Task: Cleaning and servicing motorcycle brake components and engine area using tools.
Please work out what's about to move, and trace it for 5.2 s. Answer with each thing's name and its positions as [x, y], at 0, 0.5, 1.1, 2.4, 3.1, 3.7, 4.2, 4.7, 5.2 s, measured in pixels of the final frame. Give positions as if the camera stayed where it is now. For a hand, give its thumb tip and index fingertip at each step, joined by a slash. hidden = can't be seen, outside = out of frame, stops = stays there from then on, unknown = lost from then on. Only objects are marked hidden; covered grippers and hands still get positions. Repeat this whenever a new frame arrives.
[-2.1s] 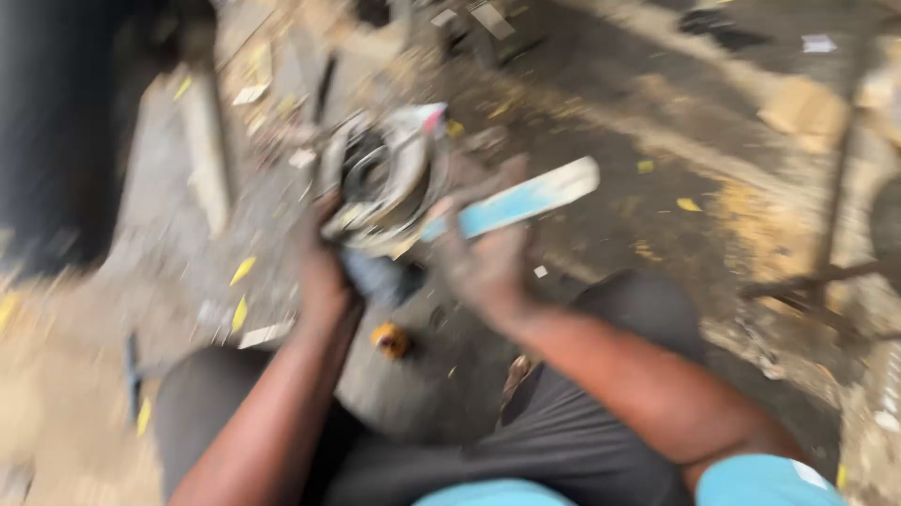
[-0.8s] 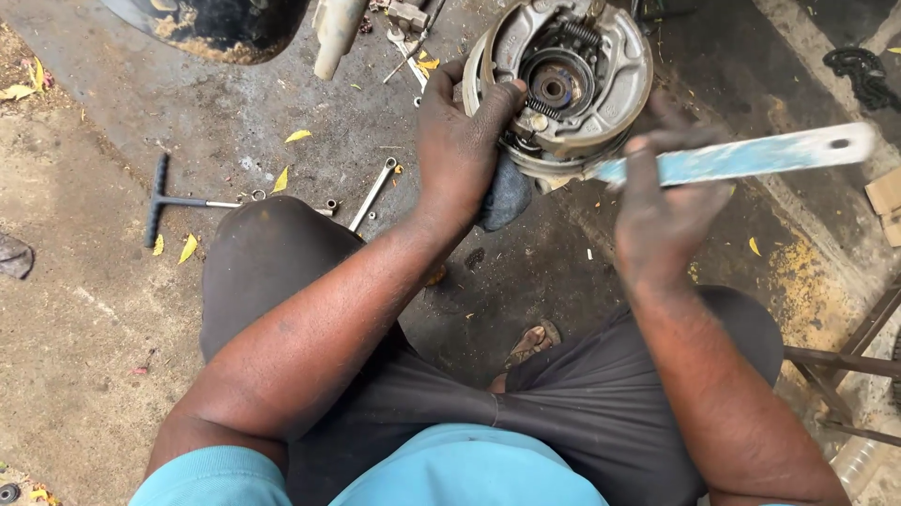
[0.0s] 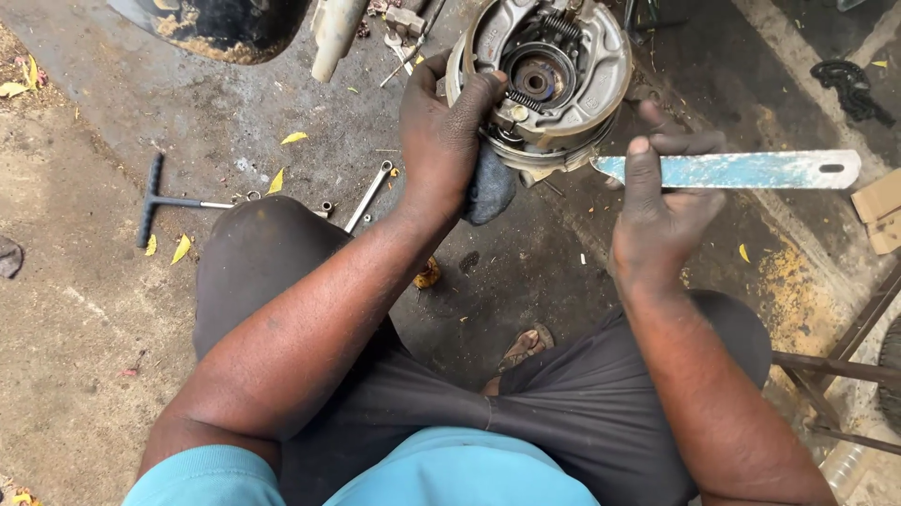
round metal drum brake panel with shoes: [539, 82] [533, 67] [521, 63] [530, 70] [548, 86] [547, 84] [553, 97] [537, 102] [528, 100]
blue and white hacksaw blade: [726, 170] [727, 169] [672, 186] [666, 188] [689, 177] [695, 181] [689, 185] [679, 185] [661, 188]
blue-grey cloth: [489, 190] [501, 186] [491, 179] [474, 177] [472, 184] [469, 183] [483, 193] [476, 195] [475, 197]
left hand: [495, 78]/[467, 60] [493, 73]/[450, 61] [484, 69]/[438, 52] [487, 72]/[453, 43] [500, 82]/[474, 40] [495, 77]/[476, 39] [515, 93]/[472, 55] [503, 99]/[462, 60] [495, 97]/[456, 64]
right hand: [642, 138]/[668, 135] [648, 130]/[669, 130] [602, 150]/[627, 145] [589, 161]/[610, 156] [596, 183]/[615, 168] [602, 193]/[620, 179] [607, 183]/[622, 171] [602, 174]/[613, 171] [592, 169]/[601, 170]

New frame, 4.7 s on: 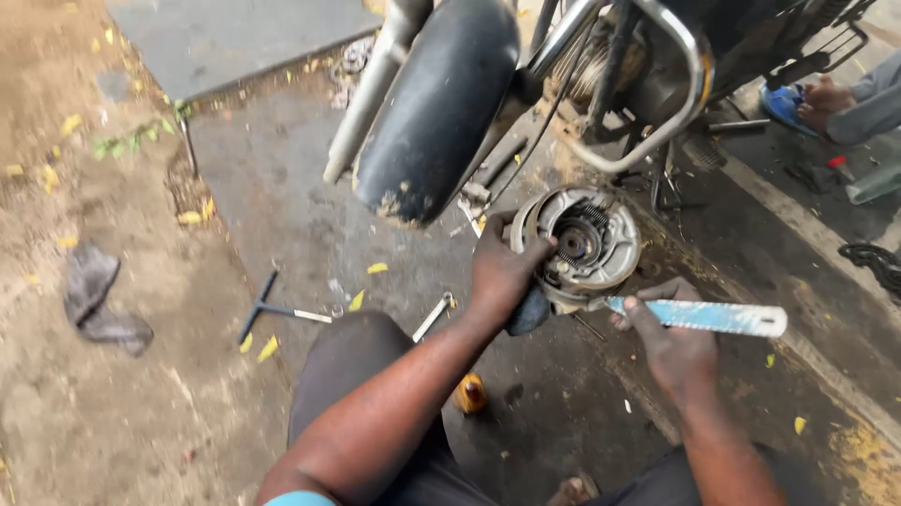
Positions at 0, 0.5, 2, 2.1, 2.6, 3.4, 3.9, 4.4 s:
blue and white hacksaw blade: [697, 315] [683, 317] [695, 319] [684, 322] [696, 322] [711, 318] [723, 322] [732, 320]
right hand: [632, 302]/[641, 301] [623, 299]/[631, 300] [625, 310]/[639, 307] [618, 313]/[629, 312] [630, 294]/[646, 296] [647, 295]/[662, 293] [646, 303]/[657, 305] [654, 300]/[667, 303]

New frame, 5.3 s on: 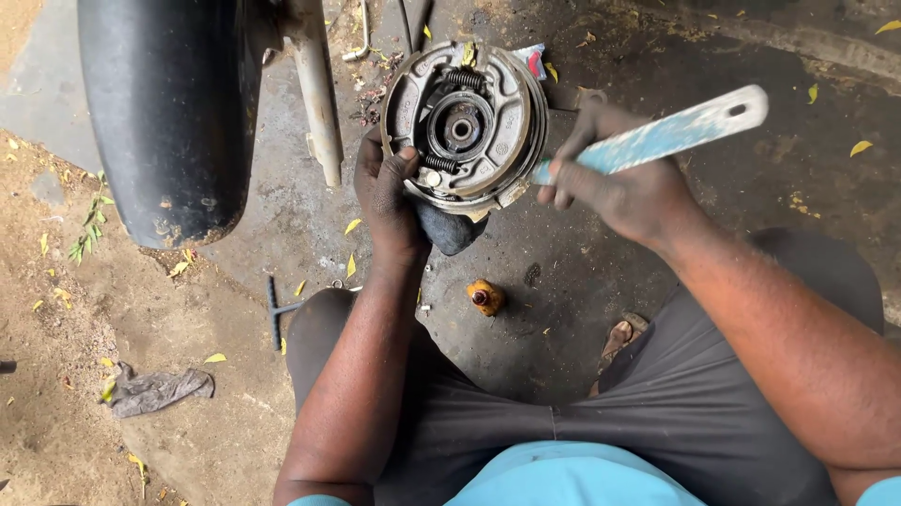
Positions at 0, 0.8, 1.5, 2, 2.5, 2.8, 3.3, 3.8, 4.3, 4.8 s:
round metal drum brake panel with shoes: [463, 128] [498, 179] [514, 210] [515, 210] [524, 200] [533, 191] [540, 184] [604, 151] [590, 172] [568, 176]
blue and white hacksaw blade: [652, 141] [685, 76] [669, 64] [673, 57] [635, 94] [636, 105] [659, 93] [741, 91] [738, 100] [696, 94]
blue-grey cloth: [450, 231] [441, 250] [443, 259] [445, 261] [458, 259] [462, 251] [477, 242] [536, 222] [515, 237] [491, 227]
left hand: [406, 153]/[402, 121] [443, 185]/[434, 131] [457, 206]/[464, 151] [454, 201]/[468, 150] [490, 211]/[465, 142] [486, 188]/[464, 137] [458, 160]/[485, 162] [508, 150]/[553, 192] [484, 149]/[539, 194] [463, 145]/[496, 177]
right hand: [559, 158]/[575, 156] [594, 133]/[606, 130] [585, 123]/[602, 123] [591, 129]/[604, 129] [586, 106]/[561, 131] [590, 101]/[555, 133] [600, 93]/[573, 110] [627, 118]/[608, 118] [648, 105]/[624, 105] [626, 99]/[608, 105]

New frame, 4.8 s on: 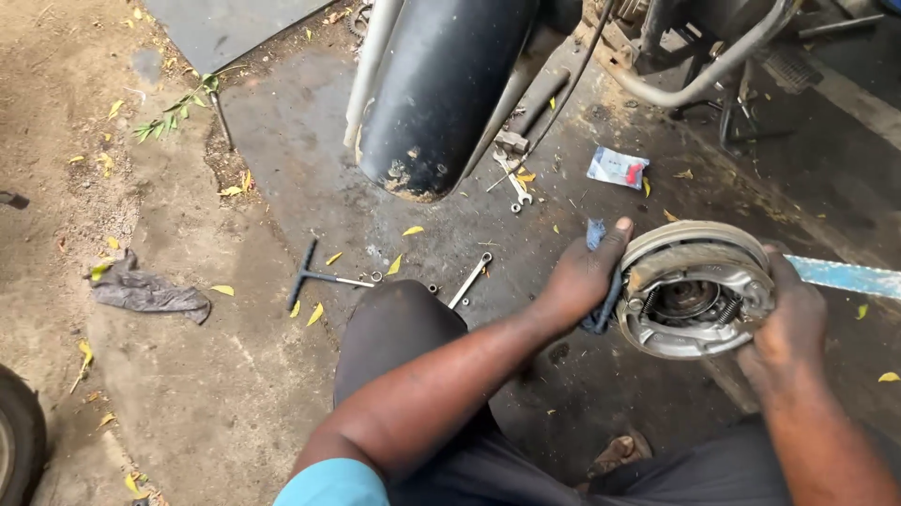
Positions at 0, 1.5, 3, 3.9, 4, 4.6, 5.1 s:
round metal drum brake panel with shoes: [694, 290] [667, 320] [653, 313] [635, 321] [641, 321] [625, 309] [642, 315]
blue and white hacksaw blade: [847, 277] [869, 291] [771, 278] [707, 283] [715, 278] [721, 260] [736, 281]
blue-grey cloth: [604, 301] [599, 258] [596, 260] [614, 264] [615, 261] [596, 251] [613, 262]
left hand: [623, 222]/[624, 259] [637, 259]/[621, 287] [636, 265]/[612, 283] [646, 272]/[612, 277] [647, 272]/[611, 278] [632, 266]/[593, 281] [639, 265]/[601, 276]
right hand: [776, 250]/[753, 247] [744, 298]/[741, 288] [710, 298]/[709, 289] [675, 292]/[677, 282] [671, 296]/[675, 287] [678, 289]/[682, 277] [681, 294]/[688, 282]

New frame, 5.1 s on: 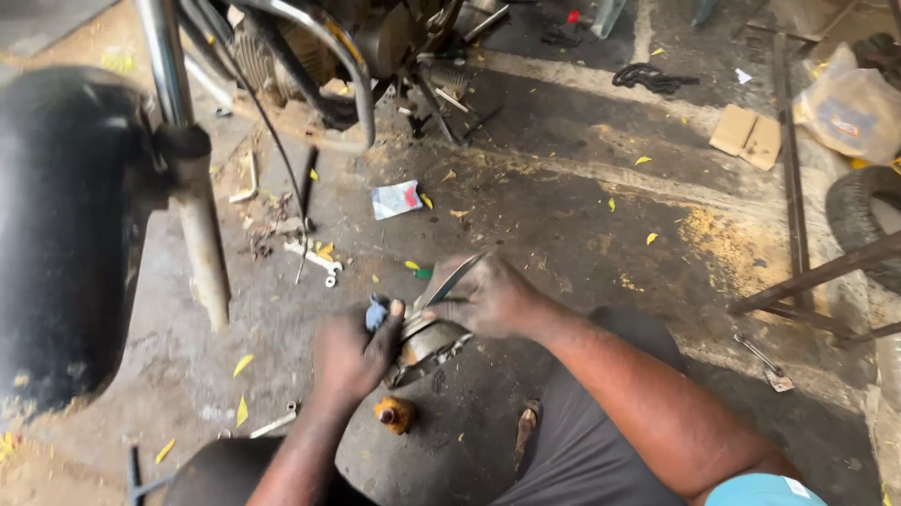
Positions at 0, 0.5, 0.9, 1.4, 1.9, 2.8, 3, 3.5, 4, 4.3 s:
round metal drum brake panel with shoes: [425, 342] [423, 346] [420, 348] [419, 348] [419, 335] [415, 344] [414, 335] [413, 329] [417, 322] [406, 305]
blue and white hacksaw blade: [450, 281] [439, 280] [430, 286] [428, 285] [466, 274] [451, 278] [469, 249] [482, 230] [501, 204] [512, 192]
blue-grey cloth: [376, 315] [371, 317] [375, 321] [376, 319] [383, 309] [361, 314] [347, 313] [359, 299] [329, 301] [337, 337]
left hand: [393, 306]/[378, 330] [394, 310]/[376, 331] [399, 316]/[382, 326] [398, 311]/[378, 326] [402, 305]/[393, 319] [387, 303]/[375, 326] [374, 300]/[368, 326] [380, 290]/[375, 314] [353, 282]/[367, 307] [316, 275]/[337, 294]
right hand: [421, 315]/[420, 303] [421, 321]/[419, 307] [417, 328]/[418, 314] [417, 332]/[413, 314] [433, 313]/[433, 303] [421, 312]/[416, 299] [434, 294]/[435, 283] [430, 287]/[433, 278] [449, 266]/[453, 258] [458, 250]/[467, 252]

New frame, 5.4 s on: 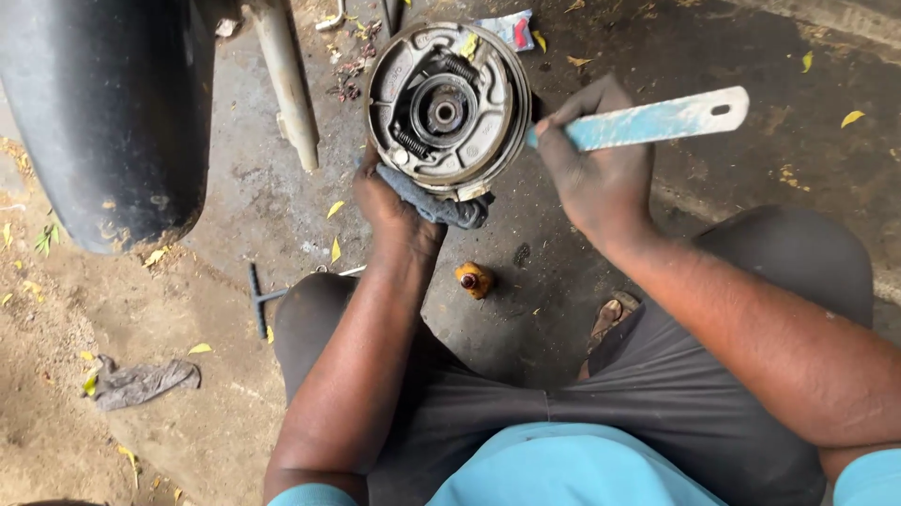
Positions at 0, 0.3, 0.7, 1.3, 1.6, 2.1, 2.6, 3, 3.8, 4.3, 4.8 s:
round metal drum brake panel with shoes: [449, 110] [446, 103] [448, 108] [453, 105] [451, 107] [452, 100] [436, 110] [428, 108] [420, 100] [441, 113] [503, 135]
blue and white hacksaw blade: [638, 124] [616, 154] [613, 146] [613, 158] [600, 171] [605, 172] [580, 169] [593, 155] [582, 182] [686, 88] [713, 173]
blue-grey cloth: [439, 205] [445, 200] [446, 201] [450, 197] [449, 199] [445, 196] [425, 199] [420, 199] [414, 194] [421, 202] [432, 237]
left hand: [374, 137]/[405, 113] [374, 141]/[403, 112] [371, 148]/[398, 119] [373, 148]/[401, 120] [371, 143]/[401, 115] [374, 141]/[401, 111] [363, 130]/[388, 92] [361, 137]/[389, 99] [356, 131]/[376, 92] [368, 136]/[389, 97] [402, 147]/[436, 131]
right hand: [544, 123]/[565, 125] [529, 143]/[550, 143] [521, 152]/[544, 145] [527, 153]/[551, 147] [519, 158]/[545, 152] [522, 160]/[545, 150] [515, 157]/[530, 153] [521, 155]/[534, 151] [515, 173]/[530, 169] [643, 60]/[610, 59] [623, 135]/[587, 118]

